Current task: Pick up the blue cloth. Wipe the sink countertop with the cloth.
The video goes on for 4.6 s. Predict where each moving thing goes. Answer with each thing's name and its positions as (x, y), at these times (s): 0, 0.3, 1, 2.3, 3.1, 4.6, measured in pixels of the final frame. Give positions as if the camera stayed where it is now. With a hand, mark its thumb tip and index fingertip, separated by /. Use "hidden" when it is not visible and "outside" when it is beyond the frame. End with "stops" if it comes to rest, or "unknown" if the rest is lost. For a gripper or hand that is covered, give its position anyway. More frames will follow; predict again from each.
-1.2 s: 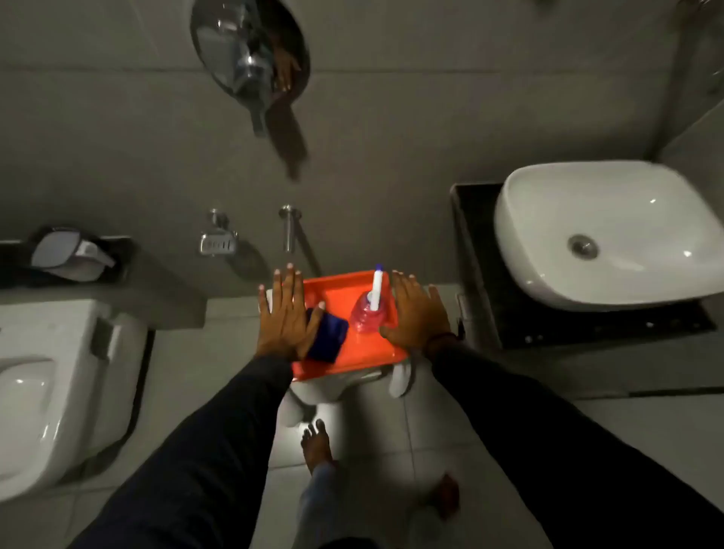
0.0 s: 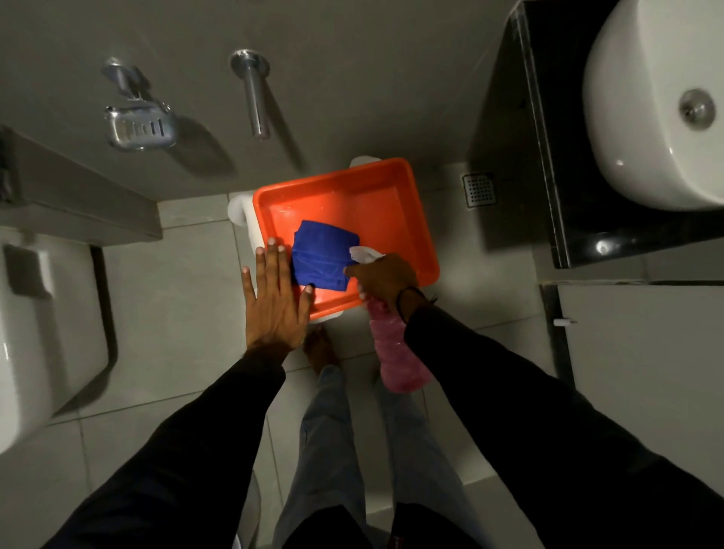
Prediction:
pink spray bottle: (390, 332) (397, 327) (397, 217) (403, 219) stops
folded blue cloth: (324, 255) (324, 255) (324, 255) (443, 306) (566, 247) outside
left hand: (305, 286)/(277, 250) (308, 285)/(278, 249) (310, 287)/(279, 249) (447, 317)/(445, 319) (580, 251)/(564, 255) (717, 116)/(680, 73)
right hand: (343, 269)/(349, 256) (355, 257)/(359, 251) (383, 208)/(410, 199) (485, 318)/(502, 336) (636, 273)/(652, 243) outside

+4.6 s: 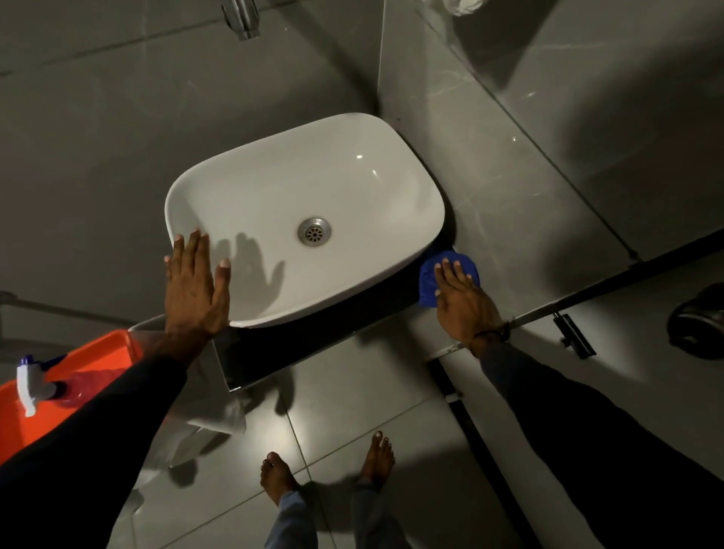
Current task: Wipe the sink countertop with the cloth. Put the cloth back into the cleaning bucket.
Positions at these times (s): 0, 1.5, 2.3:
folded blue cloth: (446, 276) (234, 386) (24, 459)
left hand: (220, 265)/(201, 240) (208, 399)/(213, 403) (0, 461)/(10, 470)
right hand: (441, 292)/(440, 265) (237, 392)/(258, 394) (43, 457)/(45, 463)

